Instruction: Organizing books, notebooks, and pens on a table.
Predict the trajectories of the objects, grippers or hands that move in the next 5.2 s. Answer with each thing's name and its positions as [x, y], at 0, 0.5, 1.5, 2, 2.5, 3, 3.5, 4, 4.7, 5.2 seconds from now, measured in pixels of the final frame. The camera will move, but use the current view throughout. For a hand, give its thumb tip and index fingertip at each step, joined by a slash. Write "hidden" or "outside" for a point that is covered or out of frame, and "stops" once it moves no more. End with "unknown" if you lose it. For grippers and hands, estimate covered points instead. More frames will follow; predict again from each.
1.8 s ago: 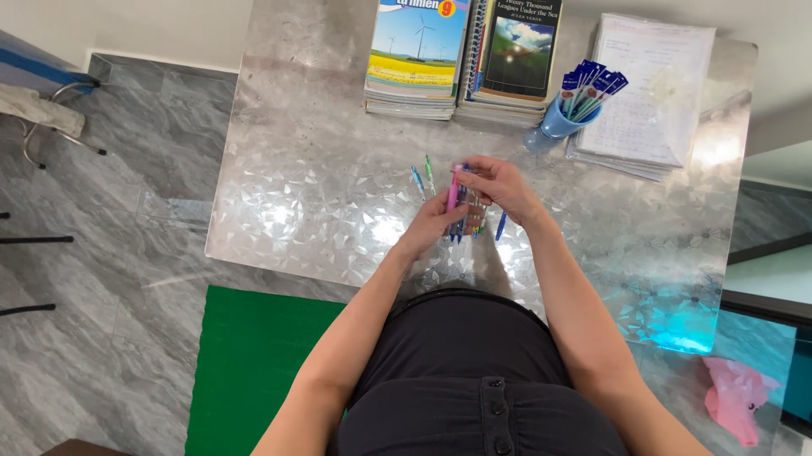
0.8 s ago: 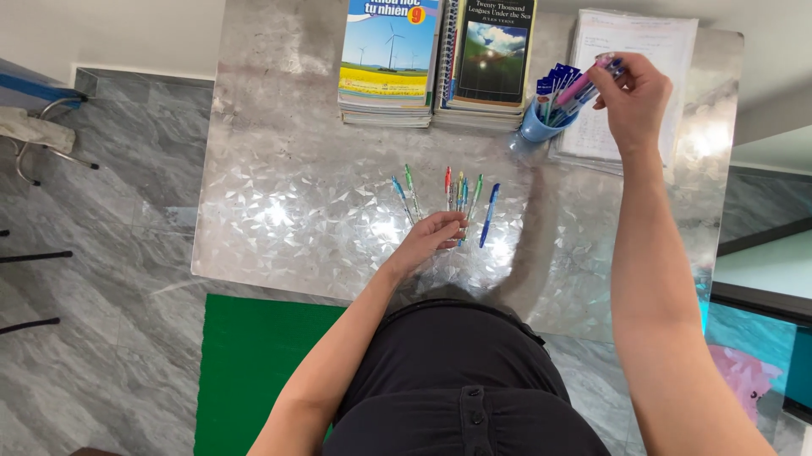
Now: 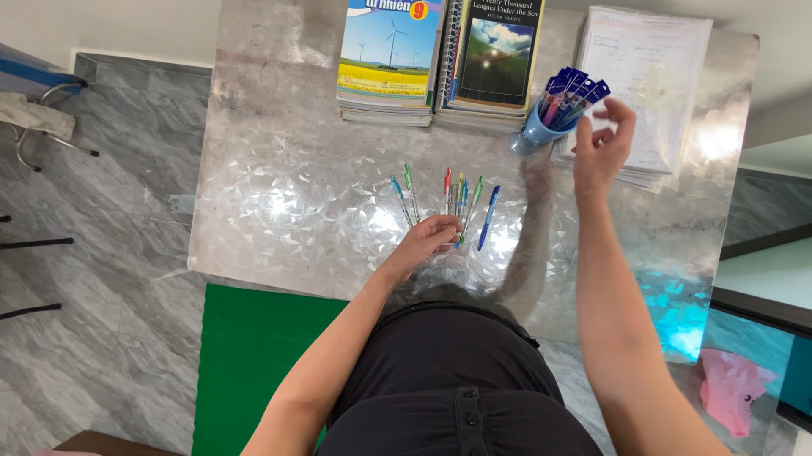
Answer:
light blue pen: [402, 201] [402, 201] [401, 208] [388, 210] [384, 214] [377, 208] [397, 204] stops
green pen: [411, 191] [411, 191] [411, 191] [411, 191] [410, 199] [416, 196] [403, 203] [403, 210] [409, 209] [409, 204]
green pen: [472, 205] [472, 205] [472, 205] [472, 205] [472, 205] [472, 205] [472, 205] [470, 200] [468, 190] [412, 204]
left hand: [452, 229]/[459, 221] [435, 232]/[442, 225] [381, 230]/[376, 222] [390, 220]/[381, 215] [381, 215]/[384, 218] [361, 213]/[366, 204] [385, 207]/[393, 197] [383, 205]/[395, 200] [388, 211]/[400, 203] [386, 206]/[397, 196]
right hand: [581, 119]/[607, 99] [542, 146]/[549, 128] [397, 246]/[411, 240] [377, 255]/[386, 259] [408, 233]/[421, 231] [402, 226]/[408, 230] [394, 249]/[400, 250] [445, 213]/[451, 219] [449, 207]/[457, 208] [389, 230]/[399, 222]

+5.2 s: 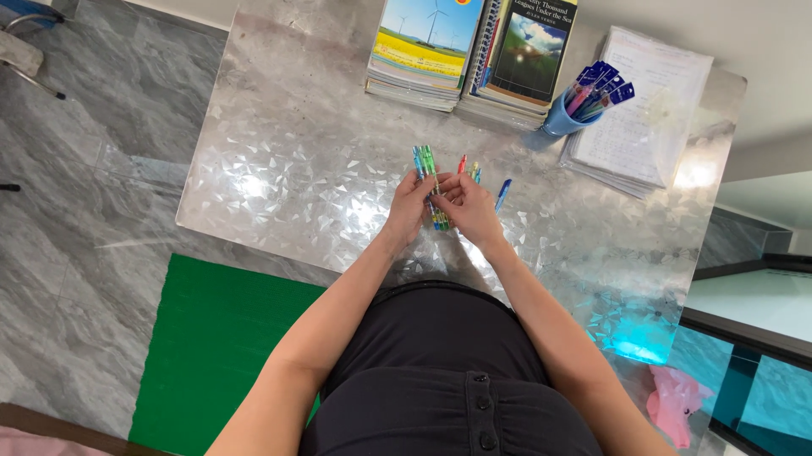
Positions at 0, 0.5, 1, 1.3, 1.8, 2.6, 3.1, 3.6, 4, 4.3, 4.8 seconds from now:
light blue pen: [425, 186] [444, 195] [495, 181] [615, 86] hidden hidden hidden hidden hidden hidden hidden
green pen: [431, 186] [447, 196] [496, 185] [615, 92] hidden hidden hidden hidden hidden hidden hidden
green pen: [436, 185] [452, 196] [501, 185] [620, 93] hidden hidden hidden hidden hidden hidden hidden
red pen: [461, 168] [461, 168] [461, 168] [461, 168] [461, 168] [460, 188] [459, 192] [423, 194] [408, 198] [411, 201] [416, 201]
clear gray pen: hidden hidden hidden hidden [465, 195] [465, 195] [465, 195] [465, 195] [465, 195] [465, 202] [443, 198]
left hand: [428, 177]/[438, 169] [451, 187]/[461, 177] [474, 206]/[484, 196] [458, 194]/[464, 188] [450, 196]/[455, 190] [431, 191]/[436, 188] [424, 190]/[429, 188] [425, 191]/[409, 182] [416, 183]/[426, 180] [419, 184]/[429, 183] [421, 187]/[429, 186]
right hand: [433, 198]/[442, 192] [462, 175]/[457, 163] [515, 158]/[507, 154] [636, 73]/[640, 63] [590, 97]/[593, 88] [457, 202]/[462, 193] [449, 212]/[469, 204] [433, 219]/[432, 222] [457, 204]/[455, 204] [461, 214]/[475, 212] [446, 213]/[448, 215]

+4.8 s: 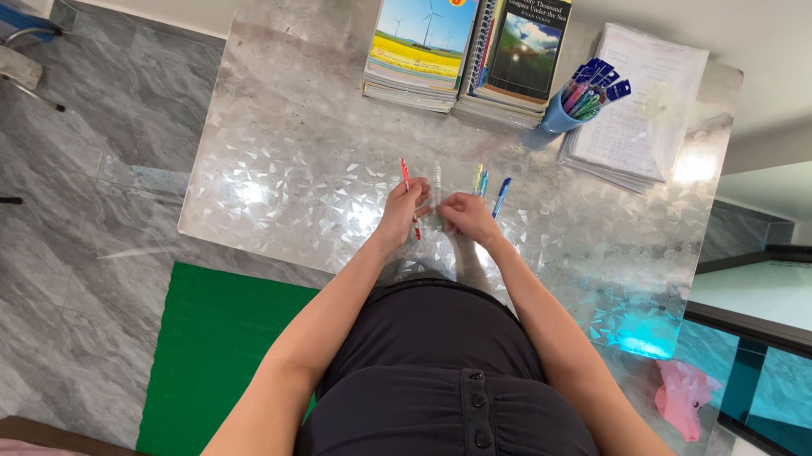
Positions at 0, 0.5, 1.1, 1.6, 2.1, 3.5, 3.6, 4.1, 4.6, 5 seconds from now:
red pen: [411, 198] [409, 198] [413, 197] [422, 195] [445, 203] hidden hidden hidden hidden hidden
clear gray pen: [439, 194] [413, 198] [417, 197] [426, 195] [449, 205] hidden hidden hidden hidden hidden
dark blue pen: [499, 203] [499, 203] [490, 202] [433, 192] [455, 207] [601, 80] [598, 83] hidden hidden hidden
left hand: [417, 184]/[425, 182] [415, 179]/[425, 181] [422, 184]/[432, 184] [430, 182]/[441, 180] [458, 196]/[470, 197] [463, 199]/[469, 200] [462, 197]/[470, 201] [458, 196]/[465, 198] [435, 187]/[440, 187] [432, 190]/[437, 191]
right hand: [442, 208]/[445, 211] [455, 190]/[455, 195] [486, 207]/[493, 211] [435, 205]/[439, 201] [459, 178]/[451, 169] [598, 73]/[601, 73] [594, 79]/[598, 76] [600, 104]/[618, 84] [475, 198]/[485, 202] [480, 198]/[484, 203]

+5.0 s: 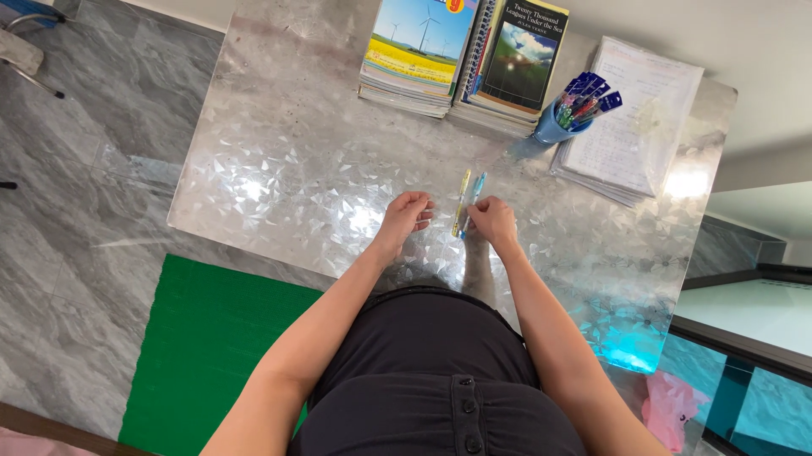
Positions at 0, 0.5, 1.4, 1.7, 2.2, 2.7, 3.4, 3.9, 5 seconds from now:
light blue patterned pen: [472, 205] [420, 200] [415, 202] [422, 199] [424, 194] [468, 207] [641, 94] hidden hidden
yellow pen: [462, 201] [462, 201] [451, 196] [426, 189] [431, 190] [472, 207] [639, 100] hidden hidden
left hand: [424, 197]/[429, 198] [422, 191]/[425, 187] [414, 190]/[421, 186] [421, 189]/[429, 187] [430, 187]/[438, 182] [477, 203]/[484, 197] [500, 200]/[502, 195] [500, 201]/[501, 199] [434, 120]/[427, 104]
right hand: [471, 207]/[476, 212] [420, 207]/[428, 205] [448, 212]/[452, 215] [431, 211]/[433, 211] [433, 213]/[435, 216] [491, 171]/[483, 166] [667, 83]/[672, 70] [626, 117]/[635, 96] [545, 124]/[540, 113]

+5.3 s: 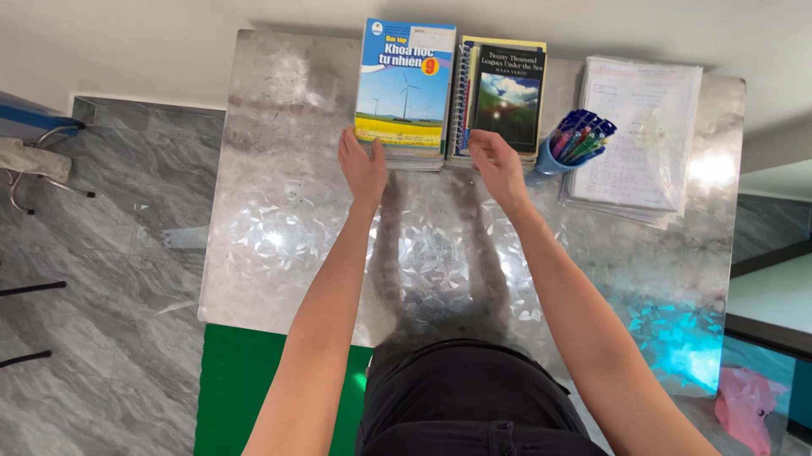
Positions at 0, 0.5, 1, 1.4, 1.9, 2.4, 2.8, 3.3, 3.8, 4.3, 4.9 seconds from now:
blue wind turbine workbook: [405, 86] [425, 84] [465, 88] [449, 118] [449, 153] [490, 222] [491, 231] [492, 230] [490, 232] [495, 237] [495, 237]
teal and orange workbook: hidden [333, 90] [333, 90] [333, 90] [372, 90] [319, 152] [358, 208] [402, 249] [391, 249] stops
left hand: [376, 141]/[351, 123] [380, 130]/[365, 112] [411, 144]/[405, 113] [363, 140]/[339, 123] [374, 139]/[364, 120] [319, 197]/[305, 188] [340, 243]/[327, 233] [375, 273]/[368, 265] [382, 242]/[356, 230] [392, 148]/[356, 130] [362, 154]/[353, 144]
right hand: [473, 147]/[472, 133] [437, 139]/[438, 128] [464, 144]/[468, 143] [469, 161]/[468, 150] [468, 208]/[462, 206] [522, 274]/[520, 252] [520, 279]/[519, 271] [521, 277]/[518, 272] [514, 281]/[537, 265] [509, 280]/[533, 260] [511, 265]/[537, 249]

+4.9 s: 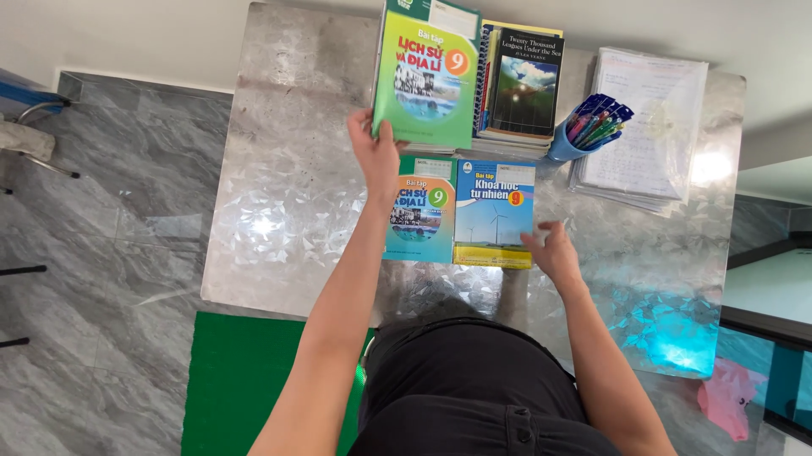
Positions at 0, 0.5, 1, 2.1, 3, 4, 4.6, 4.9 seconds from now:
green workbook: [426, 73] [459, 218] [445, 243] [452, 241] [449, 241] [452, 239] [459, 236] [461, 237]
left hand: [385, 120]/[376, 110] [413, 251]/[408, 242] [470, 235]/[453, 230] [409, 234]/[411, 228] [406, 233]/[409, 227] [411, 237]/[417, 228] [421, 232]/[426, 225] [435, 242]/[435, 235]
right hand: [521, 244]/[546, 229] [491, 227]/[493, 198] [455, 267]/[457, 230] [512, 238]/[484, 242] [511, 238]/[484, 241] [511, 238]/[485, 242] [490, 255]/[484, 241] [489, 252]/[489, 234]

